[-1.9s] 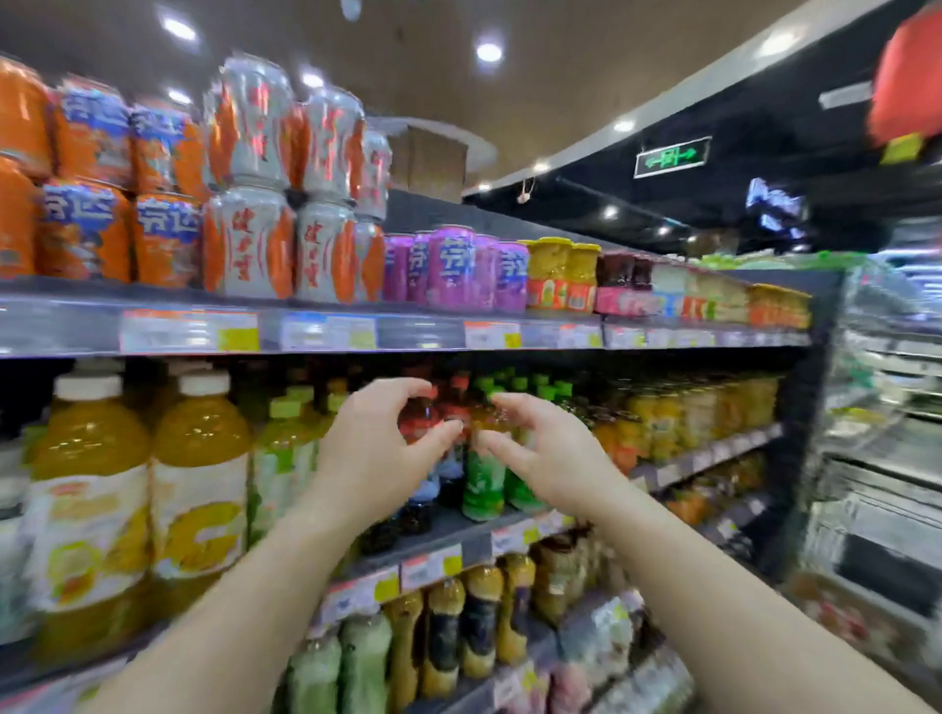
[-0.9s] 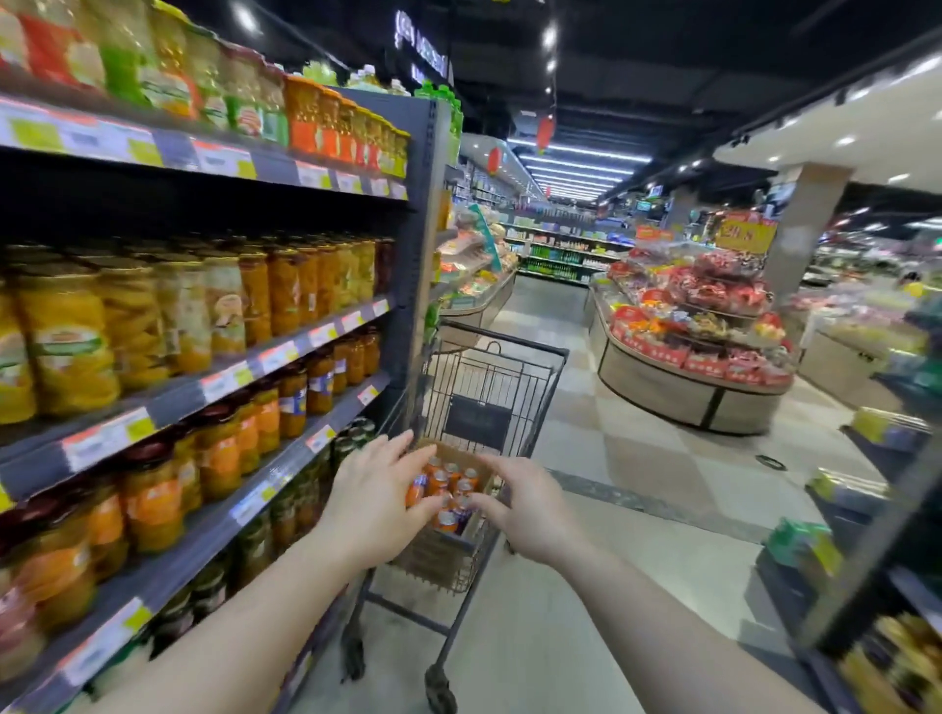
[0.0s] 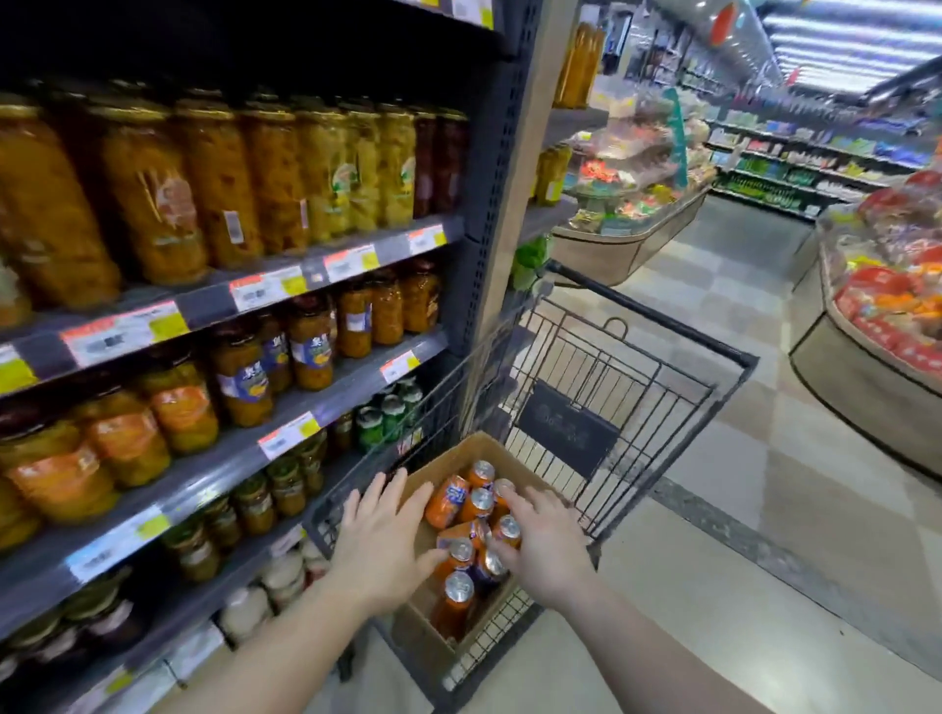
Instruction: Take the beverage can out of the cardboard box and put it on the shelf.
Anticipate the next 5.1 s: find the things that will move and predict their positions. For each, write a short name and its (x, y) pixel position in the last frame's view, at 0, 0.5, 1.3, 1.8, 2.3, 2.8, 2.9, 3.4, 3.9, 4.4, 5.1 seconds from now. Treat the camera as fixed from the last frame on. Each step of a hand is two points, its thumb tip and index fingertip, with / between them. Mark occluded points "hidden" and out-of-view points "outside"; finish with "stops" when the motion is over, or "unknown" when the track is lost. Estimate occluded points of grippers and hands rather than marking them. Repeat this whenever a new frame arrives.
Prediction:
orange Fanta can: (453, 601) (453, 601) (458, 597) (452, 547) (297, 530) hidden hidden hidden hidden hidden hidden
orange Fanta can: (455, 559) (455, 559) (452, 560) (461, 511) (324, 460) hidden hidden hidden hidden hidden hidden
left hand: (450, 542)/(428, 472) (451, 586)/(441, 519) (457, 603)/(432, 564) (465, 554)/(430, 529) (342, 545)/(269, 523) unknown
right hand: (485, 533)/(500, 477) (485, 537)/(486, 493) (462, 573)/(439, 535) (465, 530)/(450, 495) (329, 500)/(298, 452) unknown

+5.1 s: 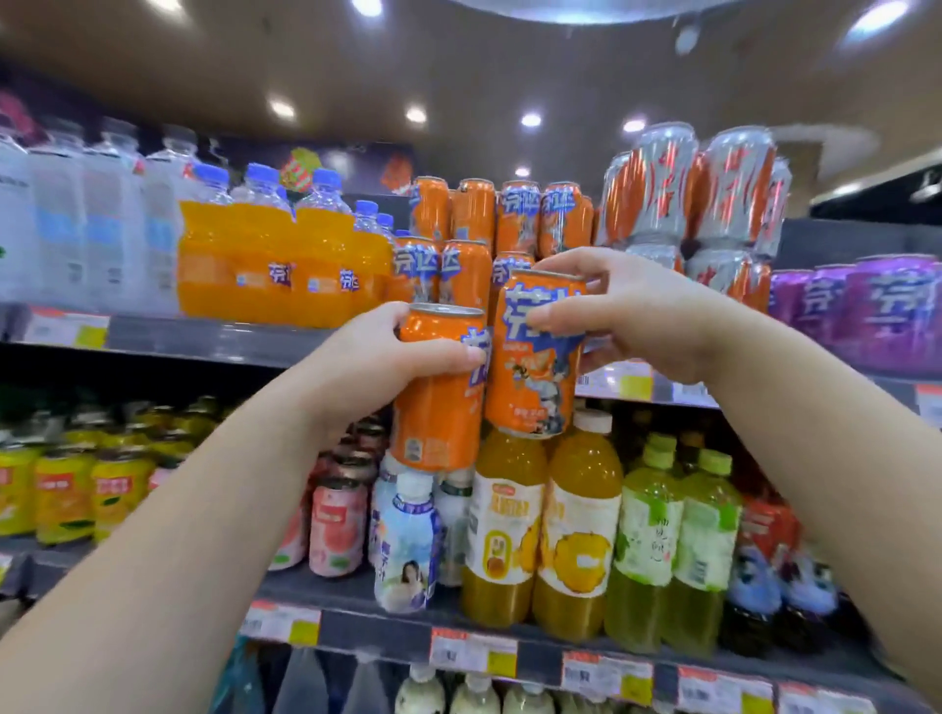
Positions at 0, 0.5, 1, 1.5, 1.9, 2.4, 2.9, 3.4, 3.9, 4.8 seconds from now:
orange Fanta can: (440, 387) (437, 320) (453, 250) (449, 257) (450, 259) (455, 264) (532, 283) (548, 283) stops
orange Fanta can: (536, 353) (526, 305) (532, 247) (523, 293) (519, 291) (513, 288) (499, 276) stops
left hand: (485, 357)/(465, 319) (488, 292)/(480, 264) (496, 217)/(475, 206) (485, 225)/(468, 214) (483, 226)/(465, 222) (488, 226)/(465, 226) (542, 272)/(508, 254) (510, 313)/(490, 266) stops
right hand: (528, 320)/(520, 268) (519, 277)/(530, 241) (518, 219)/(538, 191) (505, 272)/(538, 238) (504, 290)/(538, 228) (507, 286)/(536, 230) (513, 288)/(549, 252) (556, 292)/(573, 220) (549, 293)/(559, 232) (538, 305)/(557, 227)

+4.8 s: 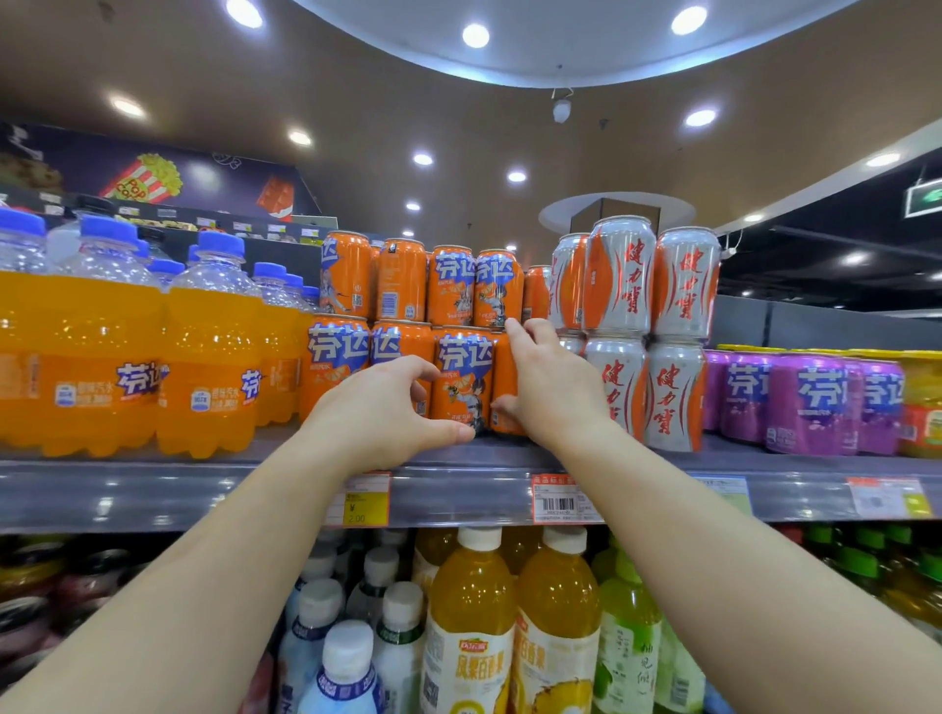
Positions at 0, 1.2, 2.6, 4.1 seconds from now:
left hand: (478, 422)/(443, 362) (537, 486)/(511, 416) outside outside
right hand: (492, 395)/(512, 308) (565, 452)/(570, 411) outside outside

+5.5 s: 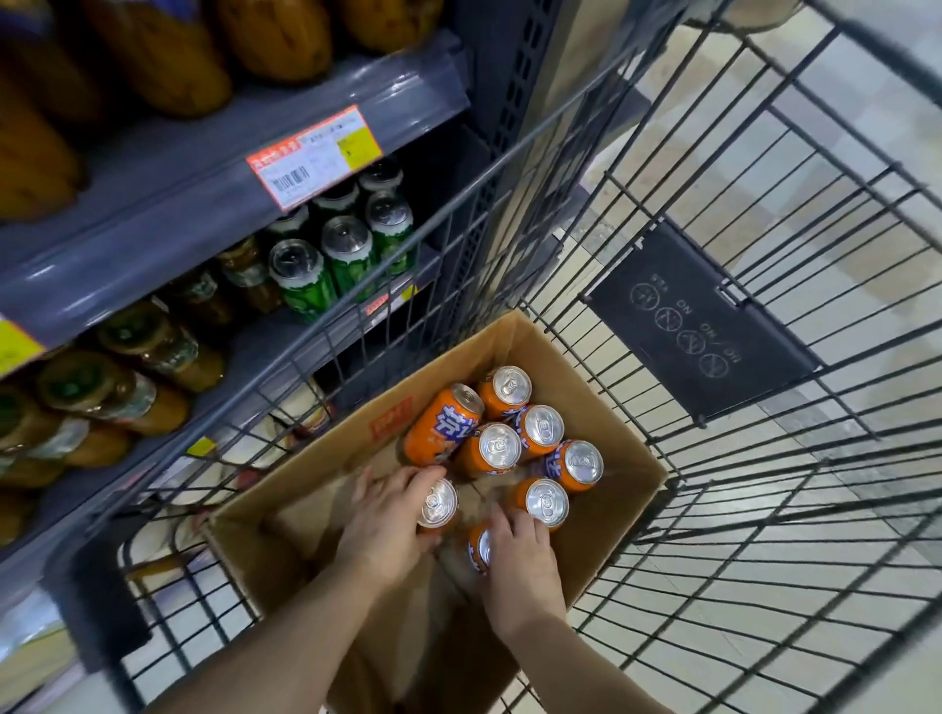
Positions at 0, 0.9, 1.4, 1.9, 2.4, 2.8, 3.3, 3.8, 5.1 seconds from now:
orange Fanta can: (431, 504) outside hidden hidden hidden hidden hidden hidden hidden
orange Fanta can: (481, 549) outside hidden hidden hidden hidden hidden hidden hidden
left hand: (440, 534)/(442, 465) outside unknown
right hand: (484, 564)/(493, 489) outside/(425, 694) unknown

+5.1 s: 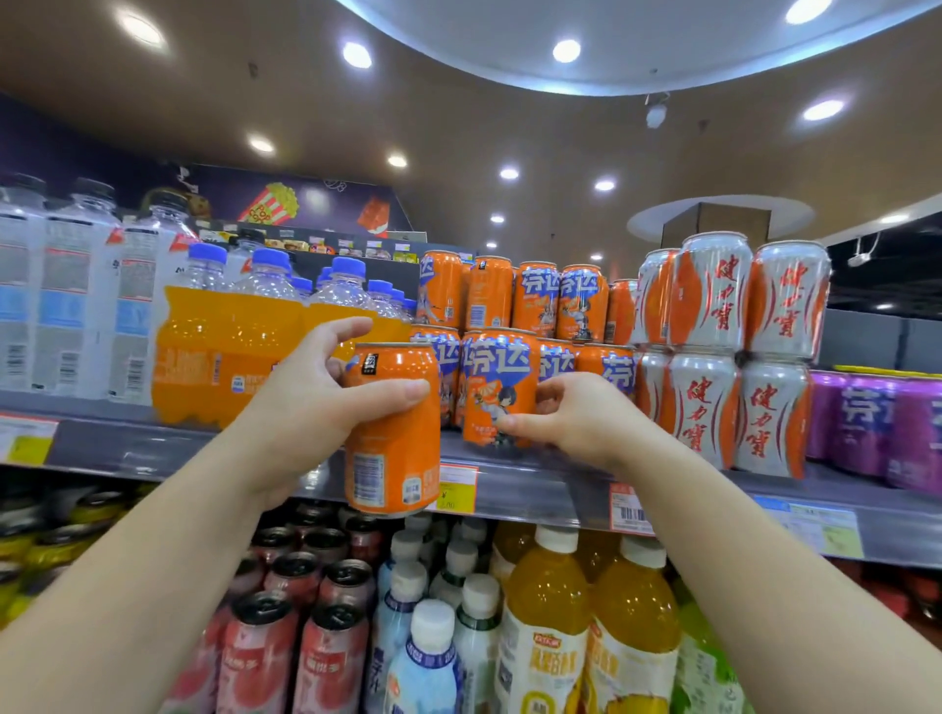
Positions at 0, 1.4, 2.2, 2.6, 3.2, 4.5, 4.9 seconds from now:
orange Fanta can: (393, 428) (514, 389) (499, 385) (492, 382) (491, 382) (476, 369) (476, 369)
orange Fanta can: (499, 389) (423, 378) (423, 378) (423, 378) (423, 378) (423, 378) hidden
left hand: (420, 385)/(378, 304) (461, 443)/(419, 360) (456, 458)/(420, 372) (460, 464)/(425, 376) (458, 474)/(429, 383) (606, 530)/(566, 463) outside
right hand: (492, 419)/(509, 408) (491, 410)/(503, 385) (474, 414)/(502, 388) (466, 405)/(500, 382) (463, 419)/(492, 394) (636, 513)/(654, 447) outside

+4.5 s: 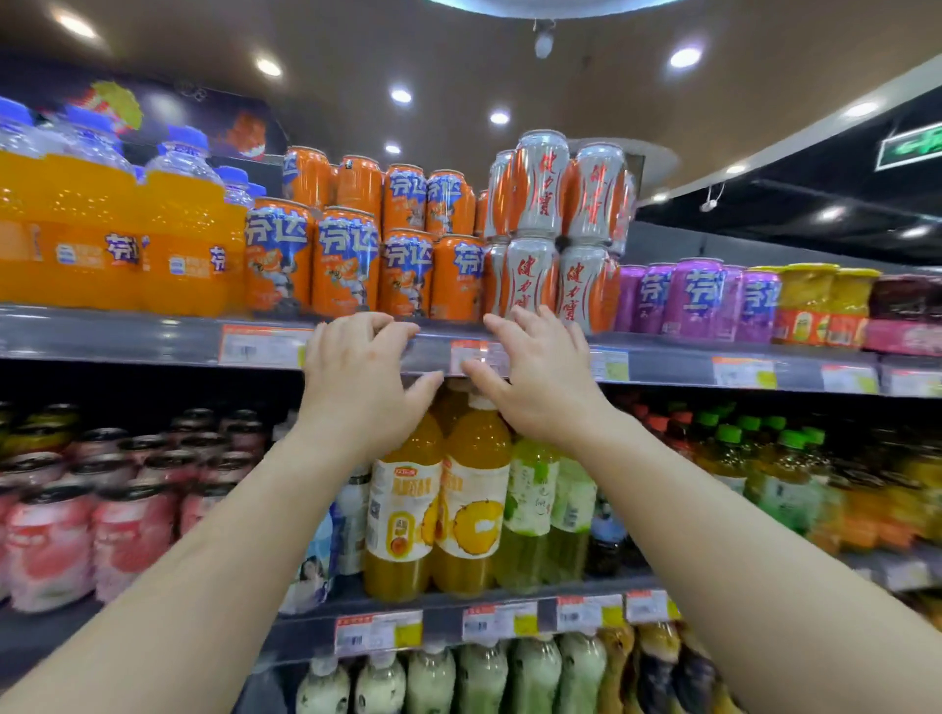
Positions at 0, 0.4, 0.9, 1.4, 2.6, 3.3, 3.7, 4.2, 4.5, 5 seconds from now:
left hand: (440, 365)/(412, 321) (861, 510)/(805, 449) outside outside outside outside outside outside outside outside
right hand: (464, 352)/(486, 308) (875, 521)/(864, 461) outside outside outside outside outside outside outside outside

